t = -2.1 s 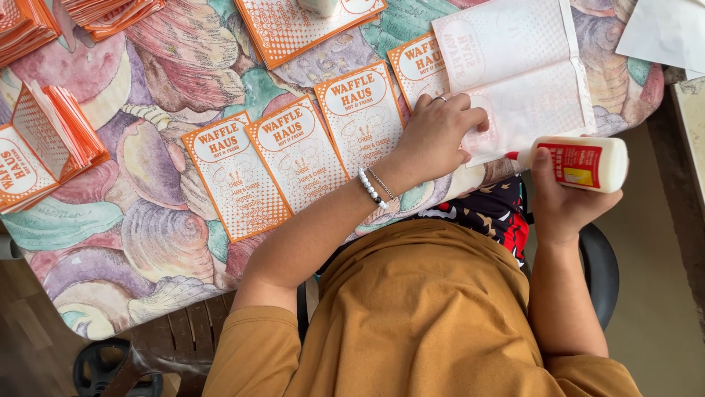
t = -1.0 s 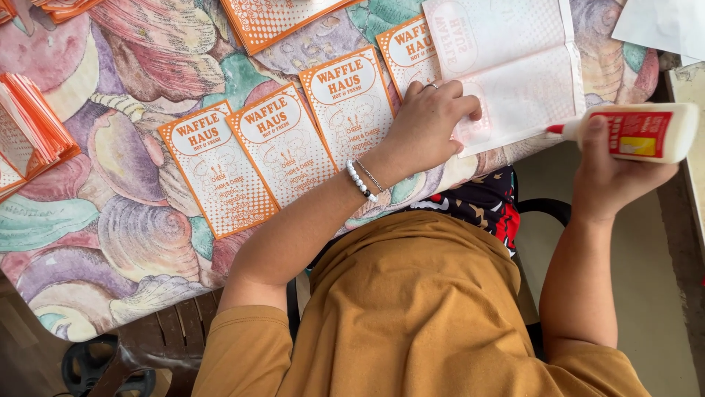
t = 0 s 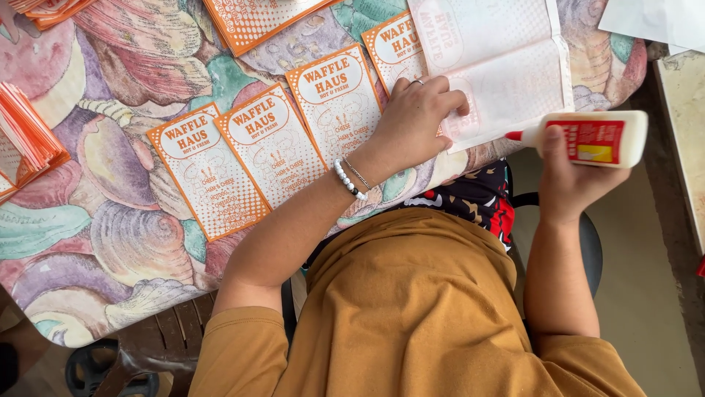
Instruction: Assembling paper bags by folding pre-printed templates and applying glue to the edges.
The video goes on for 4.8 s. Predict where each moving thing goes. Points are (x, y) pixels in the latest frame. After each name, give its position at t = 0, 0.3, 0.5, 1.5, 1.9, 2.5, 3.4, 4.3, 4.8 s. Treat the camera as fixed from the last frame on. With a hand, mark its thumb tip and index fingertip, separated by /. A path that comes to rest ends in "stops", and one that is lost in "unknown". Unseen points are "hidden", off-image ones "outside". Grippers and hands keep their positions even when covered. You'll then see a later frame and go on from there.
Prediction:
white glue bottle with red nozzle: (587, 139) (646, 123) (652, 121) (650, 121) outside outside stops
orange and white Waffle Haus paper bag: (492, 57) (491, 58) (491, 59) (493, 58) (497, 58) (479, 61) (473, 35) (490, 43) (556, 68)
left hand: (445, 142)/(459, 117) (445, 144)/(459, 118) (445, 142)/(458, 119) (443, 144)/(458, 117) (464, 76)/(450, 28) (444, 73)/(434, 2) (443, 41)/outside (474, 35)/outside (515, 100)/(510, 69)
right hand: (561, 122)/(595, 119) (617, 108)/(663, 112) (625, 102)/(655, 112) (626, 106)/(671, 115) outside unknown

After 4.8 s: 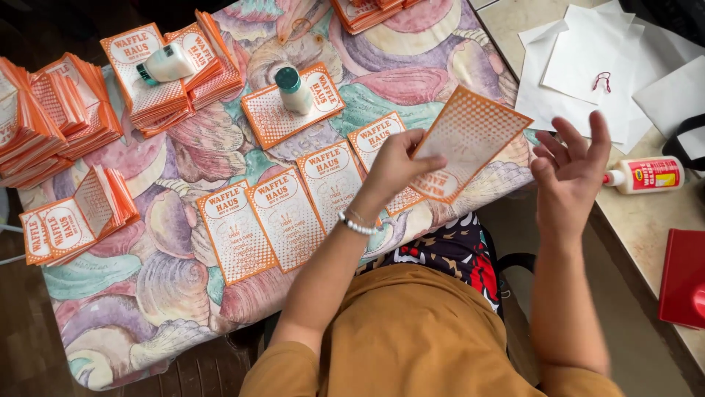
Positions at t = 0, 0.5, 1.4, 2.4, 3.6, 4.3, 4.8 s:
orange and white Waffle Haus paper bag: (468, 143) (418, 205) (407, 221) (389, 222) (437, 202) (437, 200) (426, 196)
left hand: (446, 164)/(442, 146) (399, 203)/(394, 175) (382, 199)/(378, 189) (371, 198)/(368, 199) (371, 187)/(370, 184) stops
right hand: (531, 157)/(590, 119) (452, 182)/(517, 136) (450, 191)/(509, 150) (437, 181)/(441, 180) (481, 187)/(509, 152) (491, 176)/(509, 161) (482, 167)/(500, 155)

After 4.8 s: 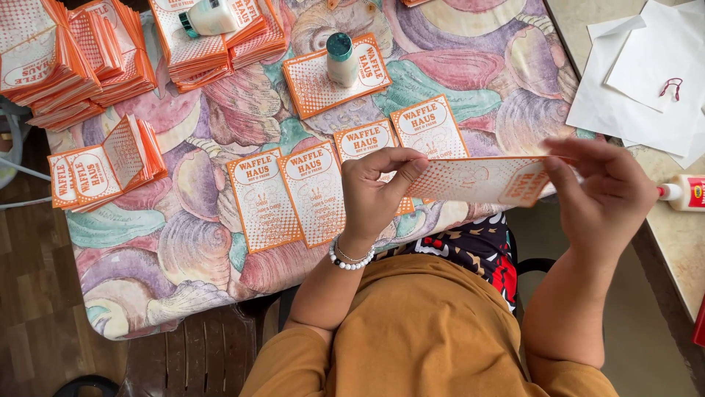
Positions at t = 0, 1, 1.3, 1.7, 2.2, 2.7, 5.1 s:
orange and white Waffle Haus paper bag: (483, 180) (435, 133) (439, 132) (524, 127) stops
orange and white Waffle Haus paper bag: (431, 135) (431, 135) (431, 135) (431, 135) (433, 131) (451, 155) (479, 127)
left hand: (426, 161)/(422, 159) (393, 131)/(393, 131) (391, 141)/(389, 136) (456, 196)/(452, 166) (440, 186)/(445, 180) (460, 196)/(469, 187) (466, 177)/(489, 157)
right hand: (546, 156)/(569, 144) (464, 158)/(459, 140) (460, 146)/(473, 124) (552, 117)/(563, 73) (488, 168)/(492, 152) (498, 159)/(485, 147) (682, 170)/(687, 173)

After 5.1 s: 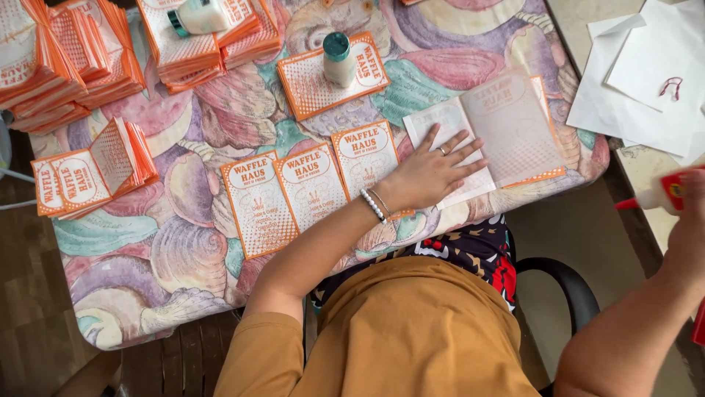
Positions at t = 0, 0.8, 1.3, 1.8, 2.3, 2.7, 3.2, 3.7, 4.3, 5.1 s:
white glue bottle with red nozzle: (674, 192) (472, 193) (477, 198) (484, 195) (494, 196) (506, 195) (517, 192) (504, 196) (530, 189) (517, 194)
orange and white Waffle Haus paper bag: (479, 138) (434, 134) (420, 133) (417, 134) (418, 135) (419, 135) (418, 134) (418, 134) (418, 133) (430, 132)
left hand: (464, 181)/(487, 161) (436, 194)/(476, 169) (437, 190)/(477, 169) (439, 193)/(475, 166) (435, 190)/(476, 166) stops
right hand: (678, 173)/(683, 176) (464, 188)/(474, 198) (472, 190)/(486, 203) (477, 188)/(490, 197) (490, 187)/(506, 196) (503, 187)/(527, 196) (515, 184)/(541, 195) (504, 186)/(523, 189) (529, 177)/(540, 182) (511, 184)/(531, 182)

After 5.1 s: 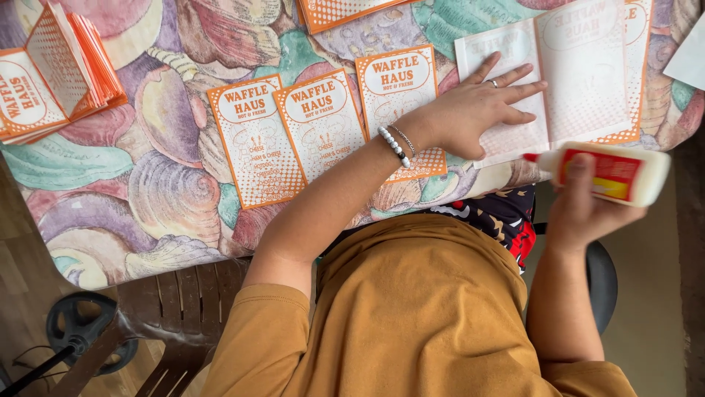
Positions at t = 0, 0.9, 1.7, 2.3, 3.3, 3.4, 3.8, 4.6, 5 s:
white glue bottle with red nozzle: (605, 173) (619, 177) outside outside (570, 184) (581, 182) (623, 178) (530, 179) (522, 185)
orange and white Waffle Haus paper bag: (543, 83) (546, 89) (534, 122) (539, 96) (534, 122) (536, 131) (536, 131) (522, 88) (521, 89)
left hand: (473, 147)/(533, 121) (506, 134)/(522, 121) (520, 76)/(566, 5) (472, 94)/(499, 69) (481, 150)/(509, 99) (479, 151)/(507, 116) (477, 161)/(497, 127) (468, 165)/(489, 122) (461, 166)/(486, 124)
right hand: (583, 152)/(609, 153) (604, 161)/(623, 181) outside outside (543, 164)/(559, 164) (552, 162)/(569, 165) (592, 158)/(610, 172) (502, 165)/(515, 165) (483, 174)/(518, 161)

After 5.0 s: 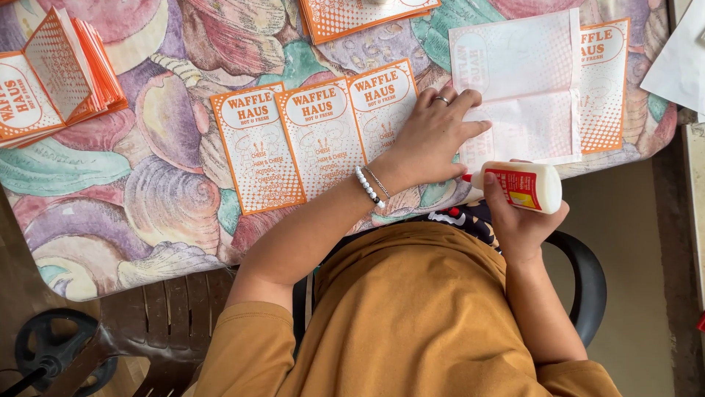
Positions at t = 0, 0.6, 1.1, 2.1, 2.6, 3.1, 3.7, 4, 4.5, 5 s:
white glue bottle with red nozzle: (520, 185) (533, 183) (558, 183) (572, 183) (589, 182) (590, 180) (617, 179) (638, 175) (645, 176) (660, 180)
right hand: (482, 176)/(515, 163) (508, 168)/(531, 180) (534, 165)/(558, 175) (547, 163)/(567, 169) (565, 162)/(591, 169) (566, 160)/(589, 167) (592, 160)/(625, 168) (613, 152)/(618, 160) (620, 154)/(635, 165) (634, 158)/(649, 171)

